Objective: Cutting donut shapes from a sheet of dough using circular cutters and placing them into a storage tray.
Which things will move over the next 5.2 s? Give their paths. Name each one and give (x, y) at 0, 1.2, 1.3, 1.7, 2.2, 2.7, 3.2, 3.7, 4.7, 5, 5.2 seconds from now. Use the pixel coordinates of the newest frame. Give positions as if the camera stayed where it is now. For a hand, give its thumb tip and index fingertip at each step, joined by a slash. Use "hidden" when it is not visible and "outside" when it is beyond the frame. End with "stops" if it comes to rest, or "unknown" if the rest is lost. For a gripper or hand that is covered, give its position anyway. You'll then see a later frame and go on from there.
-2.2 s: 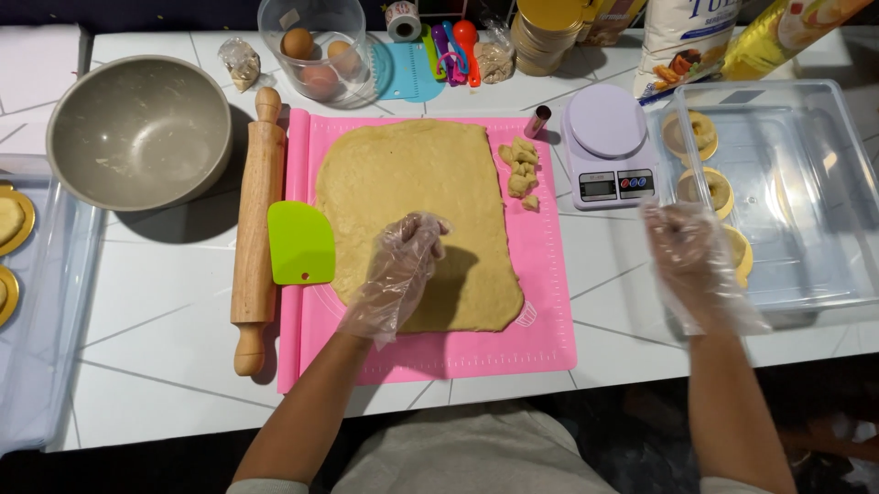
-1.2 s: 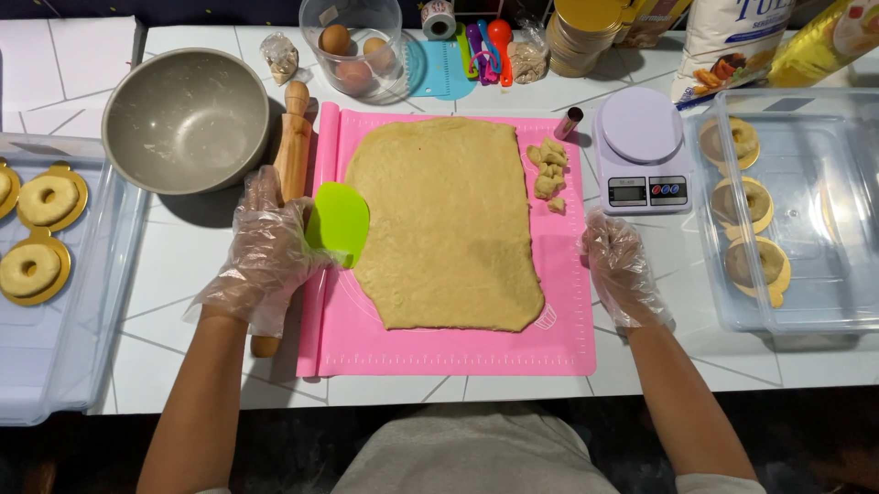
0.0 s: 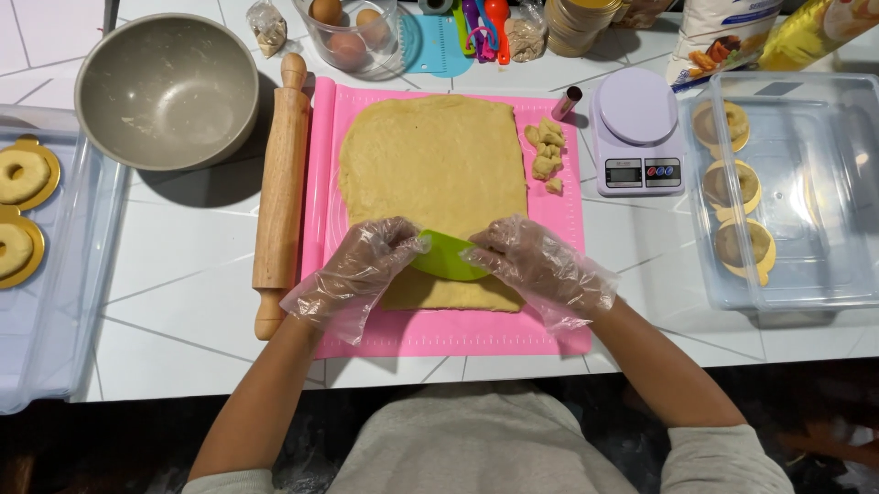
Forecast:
green plastic dough scraper: (449, 257) (362, 276) (359, 270) (347, 280) (367, 283) (407, 280) (471, 281) (515, 287) (570, 217) stops
left hand: (424, 243)/(423, 251) (355, 185)/(365, 188) (353, 181)/(363, 185) (355, 181)/(365, 186) (338, 181)/(349, 202) (341, 190)/(333, 214) (339, 192)/(328, 212) (339, 187)/(332, 213) (322, 172)/(341, 205) (327, 188)/(362, 226) (371, 255)/(378, 276)
right hand: (465, 247)/(479, 232) (400, 261)/(403, 243) (403, 250)/(401, 236) (398, 236)/(383, 242) (413, 241)/(396, 258) (461, 238)/(427, 263) (513, 276)/(500, 255) (547, 282)/(552, 264) (582, 230)/(579, 214) (587, 238)/(601, 233) (558, 295)/(565, 303)

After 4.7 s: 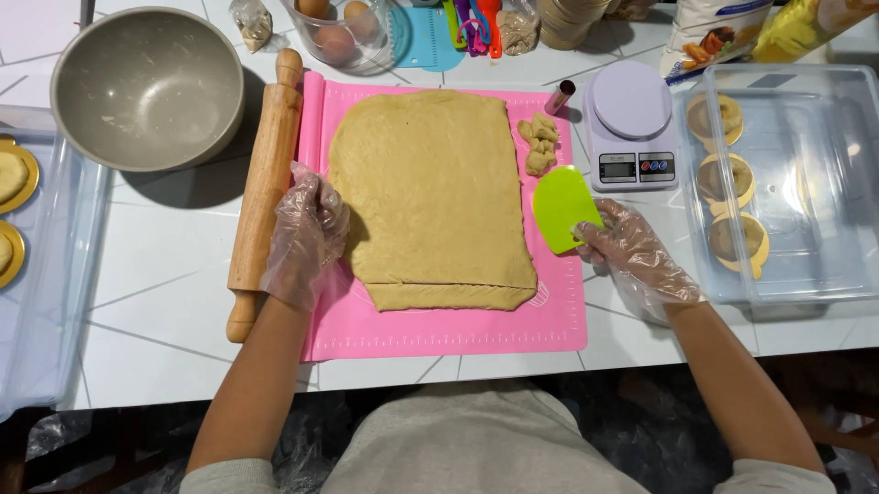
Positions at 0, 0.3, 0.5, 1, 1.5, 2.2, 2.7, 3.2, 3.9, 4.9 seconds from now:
green plastic dough scraper: (566, 209) (560, 208) (560, 208) (560, 208) (560, 208) (560, 208) (560, 208) (560, 208) (560, 208) (462, 240)
strip of dough: (450, 296) (450, 296) (450, 296) (444, 296) (448, 289) (439, 287) (441, 286) (433, 283) (427, 284) (419, 289)
left hand: (310, 166)/(331, 200) (316, 183)/(353, 221) (363, 251)/(371, 272) (388, 299)/(375, 292) (404, 299)/(385, 287) (393, 295)/(385, 304) (426, 298)/(410, 297) (416, 295)/(395, 287) (414, 304)/(398, 305) (408, 320)/(401, 315)
right hand: (578, 221)/(575, 205) (583, 229)/(597, 223) (555, 287)/(562, 295) (520, 318)/(523, 298) (507, 305)/(516, 288) (495, 298)/(501, 293) (467, 303)/(479, 289) (478, 291)/(481, 284) (479, 295)/(471, 282) (468, 241)/(472, 232)

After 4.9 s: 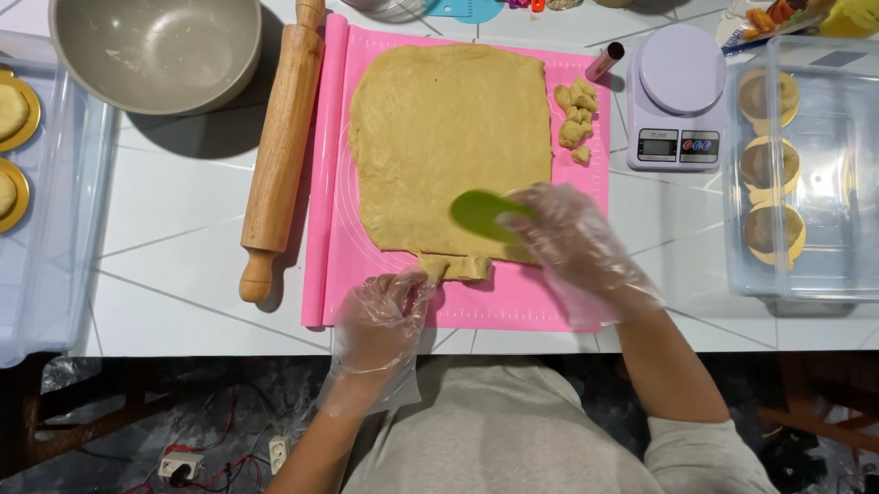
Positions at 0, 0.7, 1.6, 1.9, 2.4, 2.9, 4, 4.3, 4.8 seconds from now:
green plastic dough scraper: (490, 215) (385, 249) (416, 248) (494, 208) (413, 246) (412, 253) (588, 186) (596, 185) (596, 185)
strip of dough: (455, 268) (424, 270) (444, 271) (450, 270) (439, 272) (438, 276) (454, 274) (458, 271) (465, 271)
left hand: (427, 295)/(419, 288) (437, 296)/(425, 299) (420, 292)/(415, 303) (423, 285)/(414, 285) (423, 295)/(415, 294) (430, 296)/(416, 295) (403, 266)/(409, 274) (432, 281)/(419, 282) (453, 287)/(446, 276)
right hand: (501, 218)/(504, 208) (413, 254)/(421, 246) (447, 239)/(449, 256) (505, 219)/(496, 221) (445, 245)/(444, 232) (421, 252)/(421, 237) (603, 182)/(622, 167) (510, 279)/(521, 265) (478, 289)/(483, 255)

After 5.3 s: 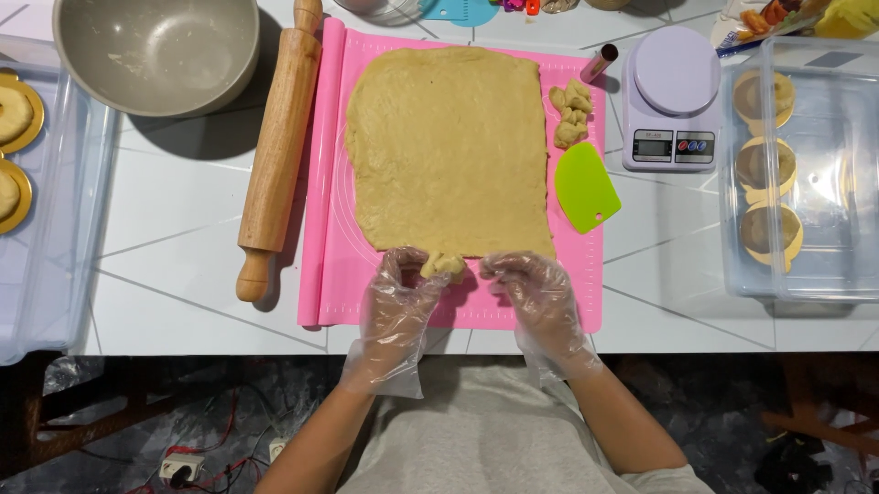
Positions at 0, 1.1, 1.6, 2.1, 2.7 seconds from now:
strip of dough: (444, 266) (501, 207) (447, 148) (449, 138) (484, 186)
left hand: (450, 274)/(426, 257) (514, 239)/(491, 174) (416, 170)/(437, 145) (415, 161)/(427, 141) (479, 201)/(476, 178)
right hand: (498, 274)/(489, 263) (514, 225)/(523, 187) (678, 181)/(670, 160) (670, 168)/(696, 155) (495, 214)/(504, 179)

